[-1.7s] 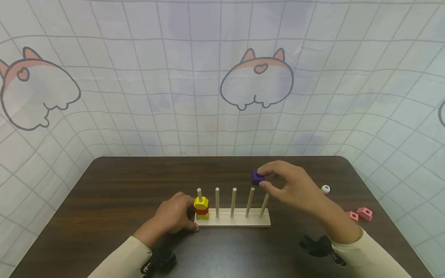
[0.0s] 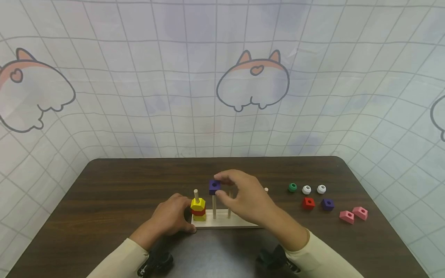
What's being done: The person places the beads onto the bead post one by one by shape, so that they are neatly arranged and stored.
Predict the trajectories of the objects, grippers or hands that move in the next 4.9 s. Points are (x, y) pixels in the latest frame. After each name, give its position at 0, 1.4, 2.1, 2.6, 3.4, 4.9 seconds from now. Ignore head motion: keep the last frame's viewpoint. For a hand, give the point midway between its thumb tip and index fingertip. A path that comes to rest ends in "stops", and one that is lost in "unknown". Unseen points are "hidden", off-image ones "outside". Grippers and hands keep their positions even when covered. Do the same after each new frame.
purple cube bead: (215, 188) (214, 210) (215, 216) stops
red cube bead: (309, 203) (309, 203) (309, 203) (309, 203) (309, 203) (296, 204)
right hand: (216, 185) (224, 192) (224, 202) (235, 220) (282, 210) (290, 201)

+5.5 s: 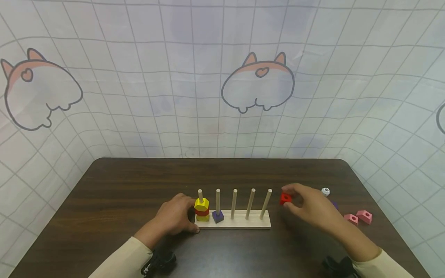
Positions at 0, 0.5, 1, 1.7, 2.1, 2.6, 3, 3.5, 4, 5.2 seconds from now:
red cube bead: (286, 198) (284, 190) (280, 181) (260, 183) (249, 184) (238, 186) (228, 187) (220, 184) (217, 189) (218, 211)
right hand: (281, 196) (279, 187) (274, 177) (256, 179) (245, 181) (234, 183) (224, 184) (218, 181) (215, 184) (227, 192)

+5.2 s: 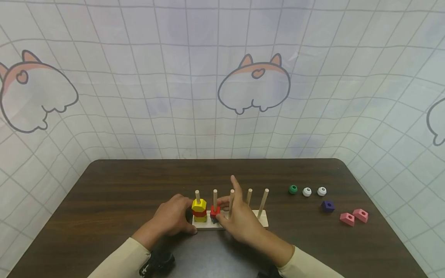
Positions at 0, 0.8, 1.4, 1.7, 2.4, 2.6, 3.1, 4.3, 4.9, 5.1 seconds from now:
purple cube bead: (327, 206) (327, 206) (327, 206) (327, 206) (327, 206) (326, 206) (319, 207) (288, 195) (284, 191) (281, 190)
right hand: (224, 193) (239, 218) (273, 216) (294, 205) (319, 202) (320, 203) (313, 203) (286, 194) (282, 189) (279, 188)

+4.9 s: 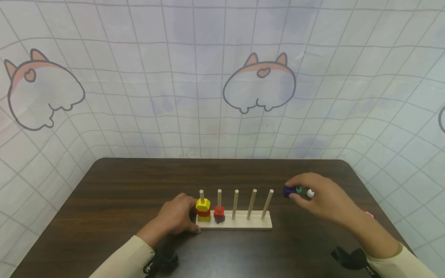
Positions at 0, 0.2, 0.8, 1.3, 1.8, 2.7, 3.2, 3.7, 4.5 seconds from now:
purple cube bead: (289, 192) (287, 191) (278, 188) (268, 189) (255, 188) (232, 187) (222, 187) (220, 191) (219, 203)
right hand: (286, 190) (284, 189) (275, 187) (265, 186) (253, 186) (230, 185) (220, 185) (217, 188) (222, 189)

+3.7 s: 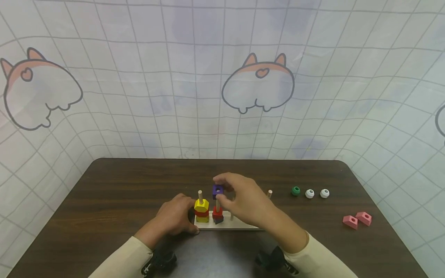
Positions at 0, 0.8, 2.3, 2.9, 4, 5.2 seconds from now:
purple cube bead: (218, 192) (218, 204) (217, 208) stops
green round bead: (296, 191) (296, 191) (296, 191) (294, 192) (288, 190) (273, 177)
right hand: (216, 188) (221, 189) (264, 220) (288, 191) (283, 186) (268, 177)

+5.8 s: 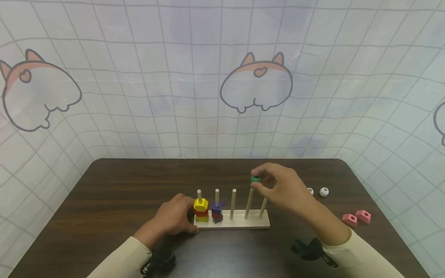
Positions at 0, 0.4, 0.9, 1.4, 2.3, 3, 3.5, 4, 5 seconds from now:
green round bead: (256, 180) (245, 183) (238, 187) (234, 193) (232, 204) (231, 212) stops
right hand: (251, 180) (241, 184) (234, 187) (231, 192) (239, 188) (237, 194) (239, 203) (256, 223) (302, 186)

